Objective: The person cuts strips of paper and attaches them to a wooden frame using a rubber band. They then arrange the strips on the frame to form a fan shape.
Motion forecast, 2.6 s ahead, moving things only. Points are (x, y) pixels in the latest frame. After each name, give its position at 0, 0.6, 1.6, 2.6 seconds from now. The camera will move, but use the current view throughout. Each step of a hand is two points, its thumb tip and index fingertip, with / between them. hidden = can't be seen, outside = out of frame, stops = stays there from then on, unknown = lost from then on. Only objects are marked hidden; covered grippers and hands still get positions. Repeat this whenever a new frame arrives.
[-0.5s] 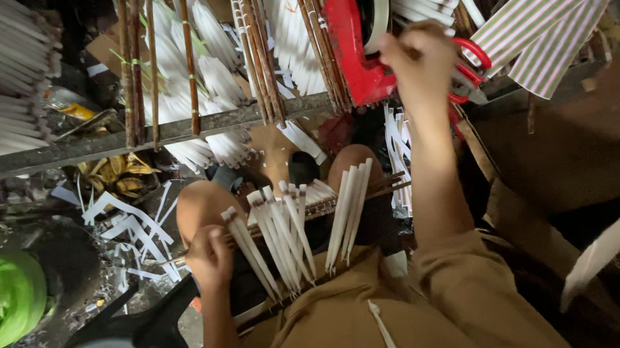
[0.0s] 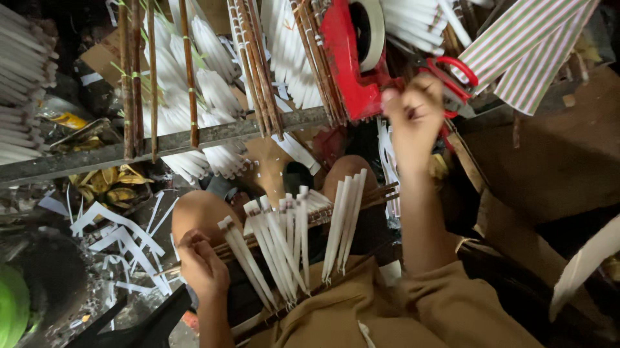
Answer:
white candle: (304, 235) (304, 235) (275, 236) (343, 205)
small strip of tape: hidden hidden (274, 207) (350, 188)
left hand: (198, 244)/(196, 234) (203, 243)/(200, 228) (256, 205)/(266, 192) (336, 209)/(334, 189)
right hand: (386, 91)/(389, 112) (373, 57)/(418, 14) (268, 231)/(282, 234) (359, 190)/(365, 192)

